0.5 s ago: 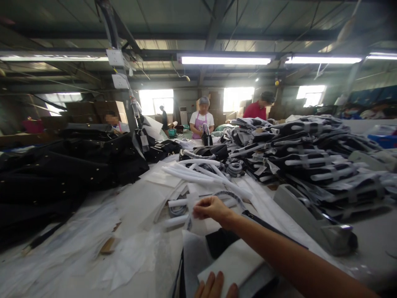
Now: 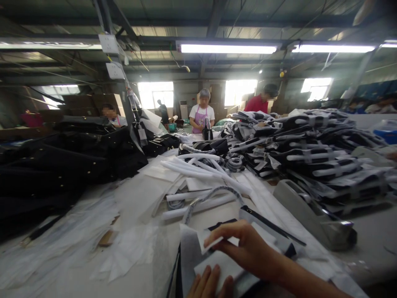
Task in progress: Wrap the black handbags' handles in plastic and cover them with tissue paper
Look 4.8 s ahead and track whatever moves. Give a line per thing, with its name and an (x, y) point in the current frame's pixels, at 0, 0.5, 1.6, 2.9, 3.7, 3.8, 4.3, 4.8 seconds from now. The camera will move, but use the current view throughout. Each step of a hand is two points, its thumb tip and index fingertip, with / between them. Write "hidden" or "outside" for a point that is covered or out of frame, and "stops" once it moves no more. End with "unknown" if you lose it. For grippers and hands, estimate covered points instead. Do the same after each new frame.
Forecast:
white tissue paper strip: (210, 241) (220, 273) (226, 290) stops
right hand: (212, 249)/(207, 250) (234, 293)/outside (188, 243)/(195, 237) (229, 271)/(215, 252) (235, 265)/(224, 256) outside/(241, 294) outside outside

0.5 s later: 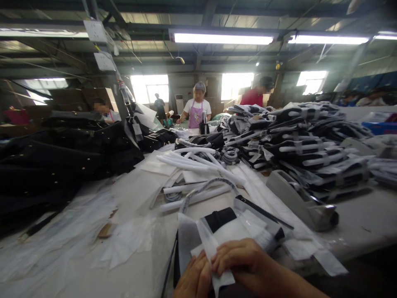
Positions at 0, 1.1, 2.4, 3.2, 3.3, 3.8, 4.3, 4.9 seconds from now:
white tissue paper strip: (213, 252) (218, 266) stops
left hand: (210, 285)/(212, 264) (201, 275)/(212, 261) (203, 285)/(214, 266) (209, 283)/(212, 263) (208, 276)/(211, 257) (209, 268)/(211, 249) (209, 269)/(213, 248) (204, 278)/(213, 266)
right hand: (227, 270)/(217, 284) (186, 231)/(192, 225) (223, 252)/(210, 236) (229, 246)/(219, 239) (245, 278)/(233, 271) outside outside (236, 295)/(226, 292)

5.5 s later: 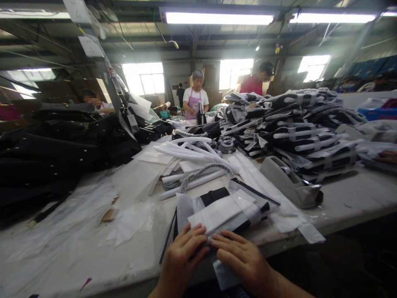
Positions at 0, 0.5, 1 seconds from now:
right hand: (225, 258)/(216, 256) (229, 282)/(222, 281) (223, 262)/(216, 264)

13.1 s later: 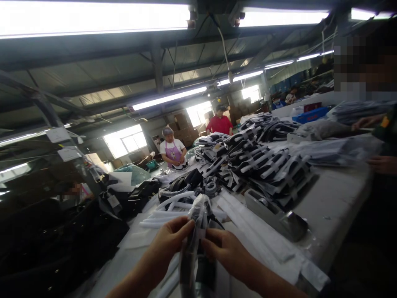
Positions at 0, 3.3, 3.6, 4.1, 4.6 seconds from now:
black handbag with white wrapping: (203, 258) (184, 258) (180, 265) (181, 273) (182, 278)
coiled strap in plastic: (195, 222) (170, 244) stops
small brown cardboard strip: hidden (230, 244) (230, 242) (217, 232) (228, 243)
left hand: (195, 219)/(199, 223) (162, 236)/(166, 236) (162, 238)/(167, 236) (165, 238)/(170, 240) (165, 239)/(170, 243)
right hand: (200, 241)/(200, 252) (223, 240)/(224, 237) (225, 238)/(224, 233) (209, 227)/(211, 231) (223, 238)/(225, 235)

